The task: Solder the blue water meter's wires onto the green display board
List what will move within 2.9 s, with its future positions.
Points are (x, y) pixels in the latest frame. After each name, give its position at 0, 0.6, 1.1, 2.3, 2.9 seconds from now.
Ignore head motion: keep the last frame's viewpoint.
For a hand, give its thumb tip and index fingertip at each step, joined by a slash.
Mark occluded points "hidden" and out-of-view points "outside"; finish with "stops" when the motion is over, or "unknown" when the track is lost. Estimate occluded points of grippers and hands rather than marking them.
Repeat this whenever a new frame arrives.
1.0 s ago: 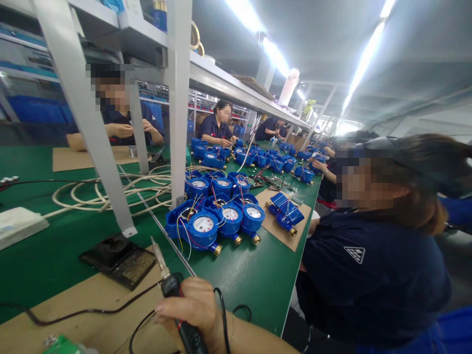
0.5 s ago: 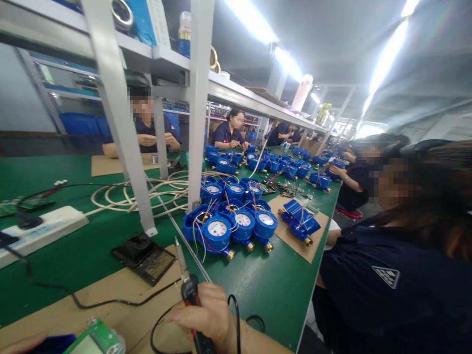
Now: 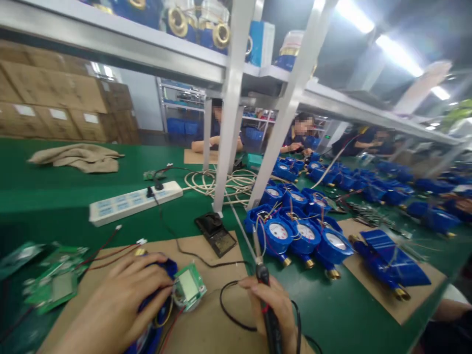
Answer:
black and red soldering iron: (265, 290) (243, 300) (202, 304) stops
blue water meter: (153, 305) (111, 342) (112, 330) (115, 300) (115, 298)
green display board: (189, 285) (177, 289) (174, 287) (176, 284) (177, 284)
left hand: (172, 290)/(175, 285) (162, 293)/(161, 301) (163, 299)/(163, 306) (164, 304)/(171, 311) (165, 304)/(171, 313)
right hand: (256, 292)/(253, 289) (222, 298)/(224, 293) (192, 293)/(181, 292) (190, 303)/(182, 299) (189, 302)/(181, 306)

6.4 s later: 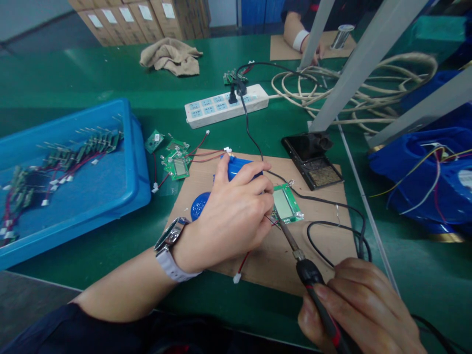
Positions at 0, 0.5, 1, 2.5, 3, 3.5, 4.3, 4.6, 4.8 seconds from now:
black and red soldering iron: (314, 284) (313, 284) (313, 284) (348, 287) (365, 276) (324, 250) (320, 249) (321, 247) (319, 245)
blue water meter: (225, 192) (225, 191) (225, 191) (226, 189) (224, 190) (218, 190) stops
left hand: (271, 211)/(267, 216) (271, 210)/(267, 215) (271, 210)/(267, 215) (271, 211)/(268, 215) (271, 212)/(267, 215) (268, 212)/(266, 215) (267, 216)/(268, 221) (271, 216)/(268, 223) (270, 219)/(267, 228)
right hand: (306, 290)/(307, 303) (304, 287)/(310, 299) (306, 290)/(309, 302) (341, 289)/(346, 302) (314, 264)/(321, 259) (283, 231)/(297, 225) (280, 234)/(300, 223) (283, 229)/(299, 220) (284, 227)/(298, 219)

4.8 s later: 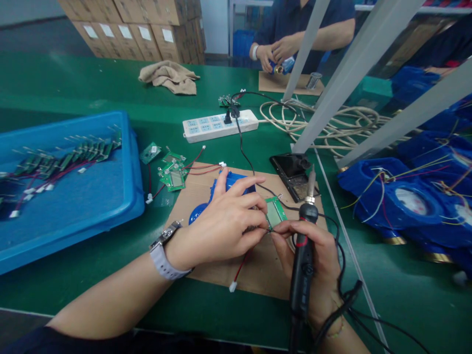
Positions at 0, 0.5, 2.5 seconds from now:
black and red soldering iron: (304, 246) (309, 249) (307, 281)
left hand: (265, 226)/(262, 235) (266, 225)/(265, 230) (266, 222)/(264, 224)
right hand: (276, 234)/(288, 225) (280, 236)/(290, 230) (301, 282)/(303, 282)

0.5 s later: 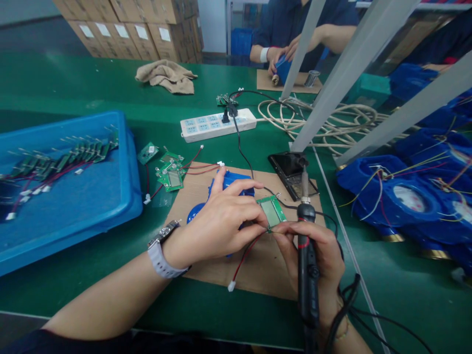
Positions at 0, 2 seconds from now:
black and red soldering iron: (307, 248) (305, 280)
right hand: (277, 235)/(288, 229) (299, 281)/(300, 280)

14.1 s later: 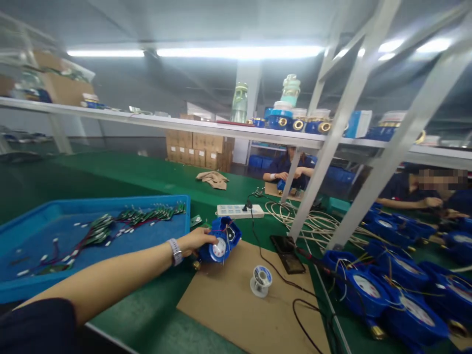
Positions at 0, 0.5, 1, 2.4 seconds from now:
blue water meter: (220, 242) (231, 248) (231, 246) (230, 241)
left hand: (219, 242)/(218, 240) (228, 250)/(226, 240) (230, 250)/(222, 227) (229, 247)/(222, 227)

